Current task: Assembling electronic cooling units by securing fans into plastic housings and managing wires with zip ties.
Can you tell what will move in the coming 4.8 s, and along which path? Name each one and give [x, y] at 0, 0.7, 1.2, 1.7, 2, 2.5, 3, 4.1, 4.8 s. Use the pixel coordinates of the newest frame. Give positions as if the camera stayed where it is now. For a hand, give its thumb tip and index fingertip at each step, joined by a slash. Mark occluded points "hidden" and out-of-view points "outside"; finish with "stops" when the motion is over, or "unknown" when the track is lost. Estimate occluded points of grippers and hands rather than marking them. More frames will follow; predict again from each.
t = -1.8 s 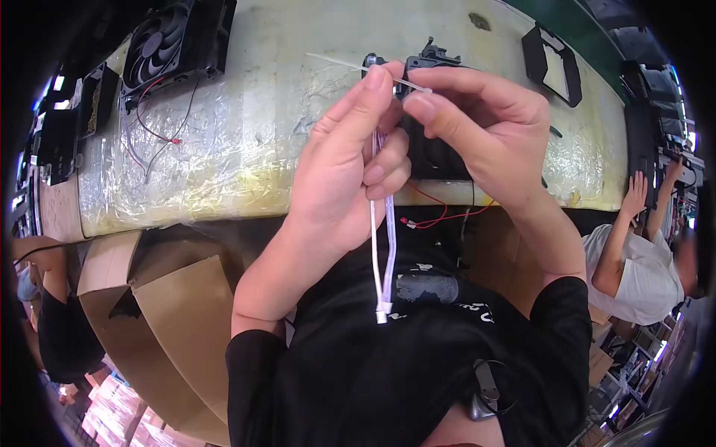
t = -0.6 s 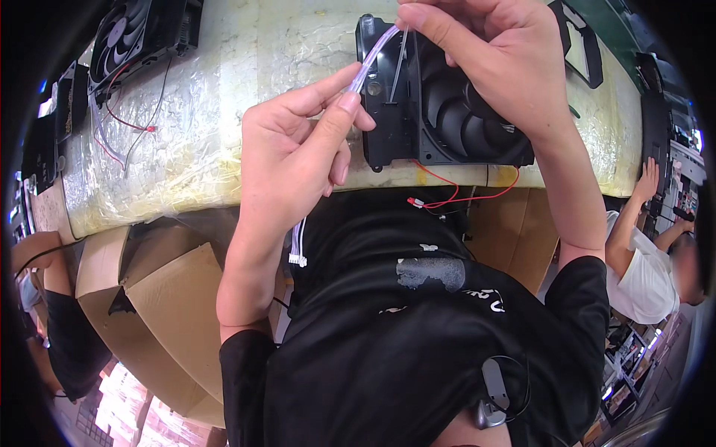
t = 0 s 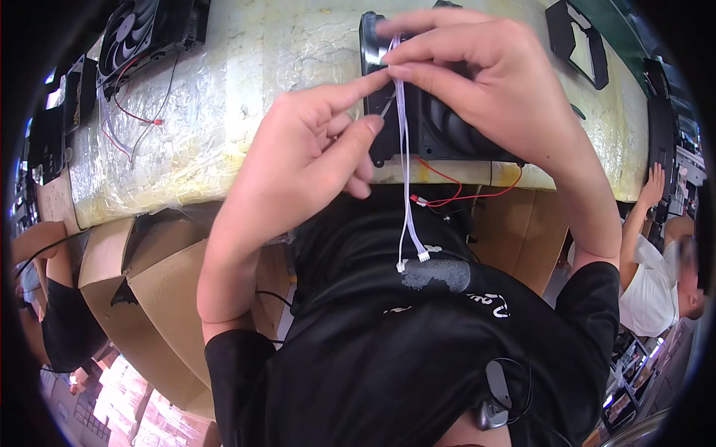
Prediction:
white zip tie: [390, 101] [399, 99] [402, 85] [401, 88] [398, 96] [404, 96] [409, 115] [370, 99] [375, 98]
green-handled cutting pliers: [576, 111] [576, 111] [576, 111] [576, 111] [576, 111] [576, 111] hidden [593, 124] [441, 116]
left hand: [379, 130]/[386, 90] [384, 112]/[397, 97] [396, 105]/[391, 76] [394, 102]/[382, 74] [392, 104]/[380, 74] [401, 100]/[385, 85] [398, 124]/[405, 110] [360, 100]/[362, 83] [368, 94]/[366, 93]
right hand: [416, 57]/[398, 43] [416, 82]/[399, 65] [422, 76]/[396, 56] [421, 77]/[400, 60] [422, 89]/[407, 78] [429, 96]/[432, 79] [436, 118]/[442, 106] [575, 138]/[587, 120] [513, 149]/[479, 91]

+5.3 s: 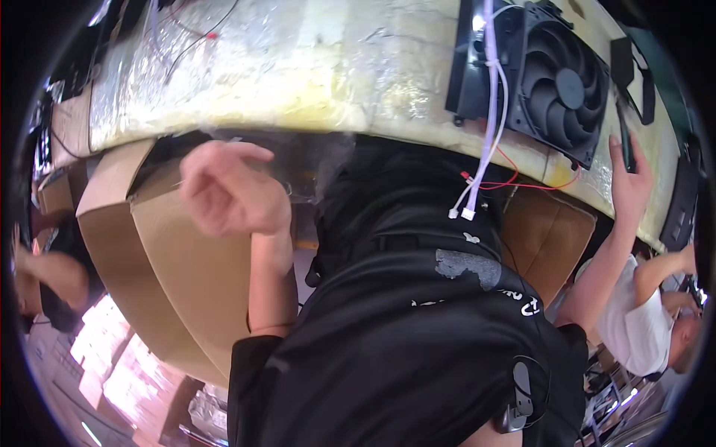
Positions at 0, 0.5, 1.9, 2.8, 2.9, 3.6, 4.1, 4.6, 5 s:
black fan and heatsink module: [537, 85] [537, 89] [646, 245] [567, 161] [569, 145] [549, 143] [524, 107] [571, 96] hidden
green-handled cutting pliers: [624, 134] [606, 128] stops
black plastic housing: hidden hidden [570, 54] [516, 4] [512, 4] [482, 30] [519, 36] [553, 33] hidden
left hand: [221, 144]/[215, 139] [328, 215]/[328, 200] [549, 84]/[436, 19] [498, 24]/outside [494, 31]/outside [368, 22]/[435, 31] outside [482, 89]/[476, 78] unknown
right hand: [613, 135]/[628, 128] [513, 137]/[505, 69] [646, 228]/[637, 184] [631, 212]/[615, 162] [628, 201]/[610, 151] [601, 190]/[579, 145] [617, 232]/[583, 156] [635, 120]/[599, 95] unknown

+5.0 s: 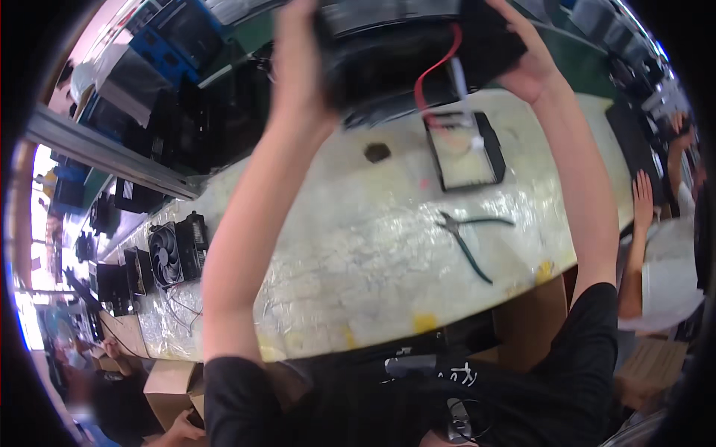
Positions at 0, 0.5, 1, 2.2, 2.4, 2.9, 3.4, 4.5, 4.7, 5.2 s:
black fan and heatsink module: [394, 58] [451, 39] [447, 34] hidden hidden hidden hidden hidden hidden hidden
black plastic housing: [403, 56] [443, 51] [433, 41] hidden hidden hidden hidden hidden hidden hidden
black fan and heatsink module: [297, 58] [297, 58] [307, 49] [374, 348] [386, 359] [338, 294] [341, 294] [326, 302] stops
left hand: outside/[343, 8] [398, 23]/[369, 26] [302, 42]/[287, 72] [331, 406]/[298, 346] [309, 376]/[295, 352] [288, 300]/[283, 277] [289, 304]/[286, 282] [289, 318]/[291, 301] stops
right hand: [479, 7]/[459, 9] [503, 30]/[495, 33] [519, 45]/[512, 35] [441, 382]/[382, 246] [420, 382]/[398, 255] [356, 291]/[365, 245] [457, 120]/[475, 121] [278, 248]/[276, 236] [262, 259]/[267, 251] [267, 269]/[273, 263]

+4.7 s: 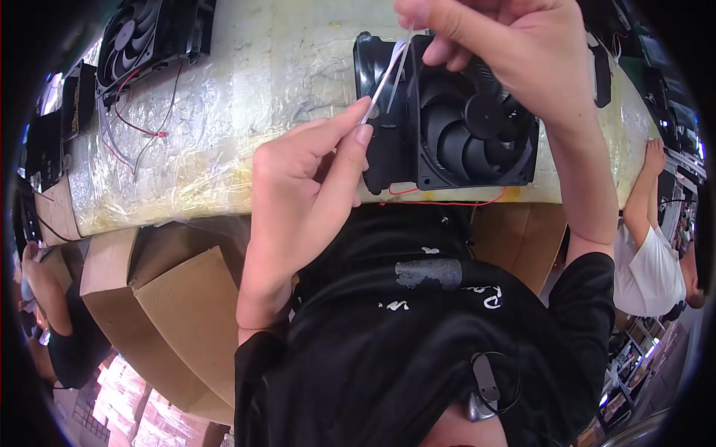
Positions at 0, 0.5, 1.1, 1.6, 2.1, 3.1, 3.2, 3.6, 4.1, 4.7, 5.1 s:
white zip tie: [402, 65] [397, 81] [401, 81] [390, 118] [393, 117] [399, 116] [398, 116] [396, 116] [396, 116] [402, 126] [408, 146]
left hand: [362, 135]/[370, 107] [365, 137]/[372, 108] [364, 136]/[372, 106] [362, 143]/[372, 116] [373, 161]/[378, 117] [382, 125]/[386, 116] [384, 126]/[384, 116] [394, 133]/[376, 98] [394, 132]/[376, 100] [403, 134]/[373, 111] [397, 150]/[393, 132]
right hand: outside [404, 18]/[399, 20] [406, 17]/[401, 21] [403, 64]/[397, 60] [412, 107]/[413, 98] [435, 108]/[417, 102] [434, 107]/[417, 101] [432, 105]/[414, 98] [430, 110]/[415, 101] [421, 122]/[411, 112] [432, 143]/[436, 135]

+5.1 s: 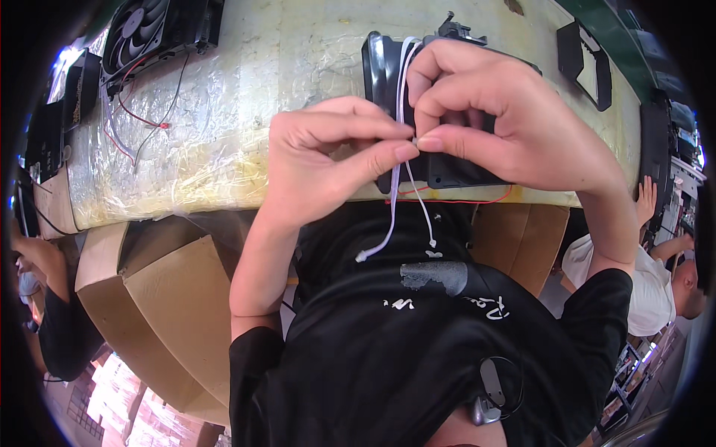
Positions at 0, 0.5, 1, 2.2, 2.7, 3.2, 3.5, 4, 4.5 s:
green-handled cutting pliers: [571, 121] [571, 121] [571, 121] [582, 129] [452, 151] [428, 162] [586, 137] [568, 134] [568, 134]
black fan and heatsink module: [453, 118] [453, 118] [453, 118] [453, 118] [453, 118] [453, 118] [453, 118] [477, 120] [477, 111]
white zip tie: [415, 142] [416, 166] [413, 174] [367, 127] [383, 127] hidden hidden hidden hidden
black plastic housing: hidden hidden hidden hidden hidden hidden hidden [611, 10] outside
left hand: [404, 145]/[400, 128] [406, 168]/[405, 157] [396, 170]/[412, 152] [364, 130]/[364, 115] [370, 130]/[371, 118] [326, 108]/[330, 98] [199, 214]/[202, 208] [295, 254]/[291, 237] unknown
right hand: [440, 138]/[443, 131] [439, 167]/[449, 157] [439, 184]/[454, 176] [570, 138]/[582, 121] [519, 180]/[474, 116] [504, 188]/[456, 136] [573, 137]/[589, 120] [441, 191]/[415, 143] [416, 183]/[396, 128]

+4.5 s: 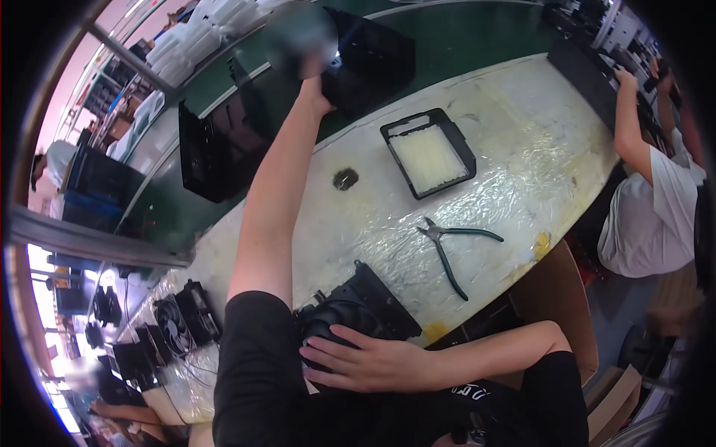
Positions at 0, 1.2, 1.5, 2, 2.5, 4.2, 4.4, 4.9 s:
black fan and heatsink module: [356, 316] [518, 274] [504, 321] [469, 314] [413, 318] [360, 324] [358, 324] [357, 302]
black plastic housing: [360, 61] [309, 321] [321, 324] [301, 316] [300, 305] [300, 329] [296, 333] [320, 310]
left hand: [324, 48]/[336, 65] [292, 368]/[269, 336] [243, 334]/[264, 310] [313, 371]/[279, 327] [318, 378]/[296, 336] [265, 349]/[286, 326] [261, 353]/[284, 330] [303, 372]/[307, 347]
right hand: [344, 378]/[305, 368] [579, 302]/[553, 267] [521, 347]/[494, 310] [558, 293]/[519, 286] [475, 296]/[436, 296] [425, 361]/[397, 301] [415, 372]/[392, 300] [534, 230]/[513, 207]

